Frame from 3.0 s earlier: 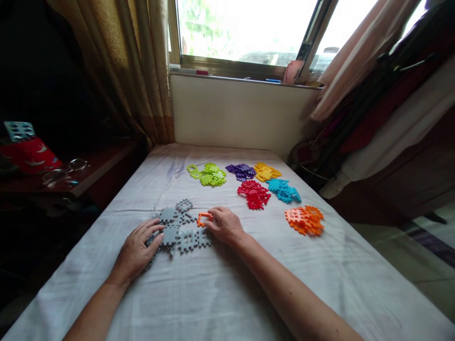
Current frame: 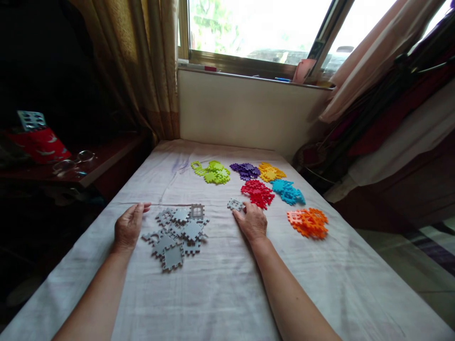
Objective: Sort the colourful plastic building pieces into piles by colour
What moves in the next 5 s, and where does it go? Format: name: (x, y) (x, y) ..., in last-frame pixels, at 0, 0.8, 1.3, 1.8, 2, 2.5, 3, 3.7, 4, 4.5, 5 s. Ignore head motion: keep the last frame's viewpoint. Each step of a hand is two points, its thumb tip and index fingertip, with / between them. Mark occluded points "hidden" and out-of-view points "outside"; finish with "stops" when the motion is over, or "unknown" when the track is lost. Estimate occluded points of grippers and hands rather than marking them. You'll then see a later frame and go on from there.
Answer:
grey square lattice piece: (197, 211) (195, 211) (233, 202) (230, 206) (228, 213) (228, 218) stops
grey solid toothed tile: (193, 230) (193, 230) (193, 230) (193, 230) (193, 230) (192, 230) (242, 209) (239, 215) stops
grey triangular piece: hidden hidden hidden hidden hidden hidden (199, 235) (199, 235) (207, 236) (227, 209) (232, 204)
left hand: (142, 204)/(149, 206) (144, 204)/(151, 206) (146, 205)/(152, 207) (147, 205)/(152, 207) (148, 205)/(152, 207) (150, 206)/(154, 207) stops
right hand: (236, 210)/(242, 205) (206, 213)/(204, 211) (238, 207)/(237, 206) (230, 211)/(230, 202) (229, 219)/(226, 211) (192, 242)/(197, 229) (241, 215)/(245, 210) (231, 222)/(230, 220) (205, 240)/(204, 233) (234, 216)/(231, 215) (237, 205)/(234, 204)

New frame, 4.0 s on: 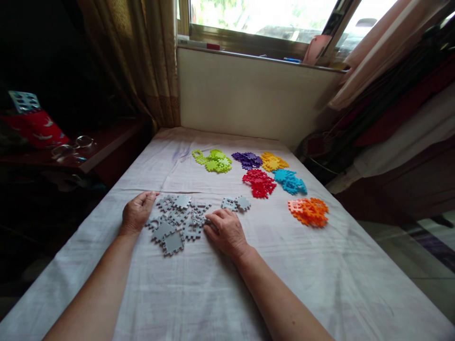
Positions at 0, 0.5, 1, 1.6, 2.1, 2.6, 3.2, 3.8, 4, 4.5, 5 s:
grey triangular piece: (208, 223) (227, 197) (233, 192) (233, 195) hidden hidden hidden hidden hidden hidden hidden
grey solid toothed tile: (182, 201) (182, 201) (182, 201) (181, 201) (228, 198) stops
grey triangular piece: (202, 208) (202, 208) (202, 208) (202, 208) (202, 208) (199, 208) (248, 199) (244, 200) hidden hidden hidden
grey square window piece: (192, 230) (192, 230) (192, 230) (192, 230) (192, 230) (192, 230) (192, 230) (193, 233) (211, 212) (239, 202) (236, 202)
grey square lattice piece: hidden hidden (179, 217) (179, 217) (179, 217) (179, 217) (179, 217) (179, 217) (179, 217) (179, 217) (194, 225)
left hand: (154, 194)/(157, 195) (154, 195)/(157, 196) (154, 195)/(156, 197) (155, 195)/(159, 196) (156, 196)/(159, 197) (156, 197)/(159, 197) (157, 197)/(160, 197) (163, 198)/(166, 198) (163, 199)/(166, 198) (162, 199)/(166, 198) (174, 202)/(177, 200)
right hand: (206, 226)/(205, 220) (235, 203)/(232, 203) (238, 194)/(235, 192) (185, 207)/(188, 199) (226, 201)/(227, 195) (200, 212)/(202, 206) (246, 197)/(249, 196) (195, 242)/(192, 228) (213, 219)/(214, 209) (239, 201)/(241, 197) (189, 236)/(189, 221)

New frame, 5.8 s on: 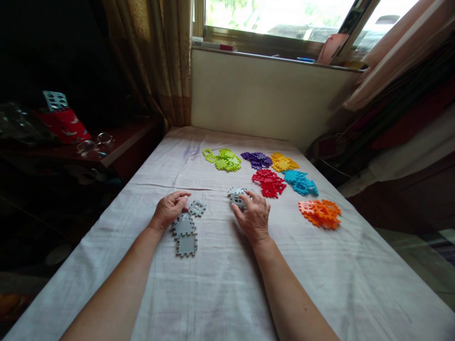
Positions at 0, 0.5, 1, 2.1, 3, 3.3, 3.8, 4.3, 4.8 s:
grey square open-frame piece: (198, 208) (203, 211) (212, 202) (236, 202) (236, 202) hidden hidden hidden hidden
grey solid square tile: (186, 244) (186, 244) (186, 244) (198, 230) (261, 205) stops
grey solid square tile: (184, 225) (184, 225) (184, 225) (184, 225) (184, 225) (184, 225) (189, 224) (228, 203) (229, 201)
left hand: (190, 197)/(191, 196) (188, 194)/(188, 190) (183, 191)/(182, 187) stops
right hand: (233, 204)/(236, 198) (207, 217)/(207, 211) (216, 210)/(217, 200) (188, 241)/(195, 217) (256, 198)/(263, 193) (218, 213)/(220, 204) (186, 237)/(192, 225) (225, 206)/(228, 200) (192, 230)/(198, 216)

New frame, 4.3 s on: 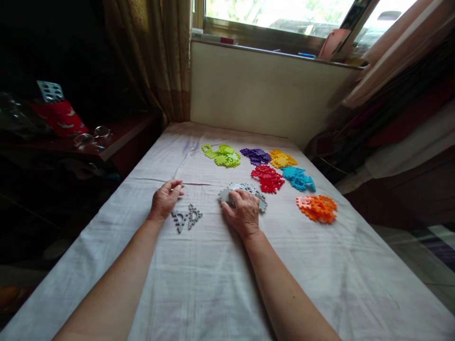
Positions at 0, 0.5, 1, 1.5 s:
grey triangular piece: (193, 216) (194, 216) (218, 200) (249, 195)
right hand: (224, 201)/(228, 194) (192, 224)/(197, 210) (213, 211)/(217, 198) (247, 208)/(247, 196)

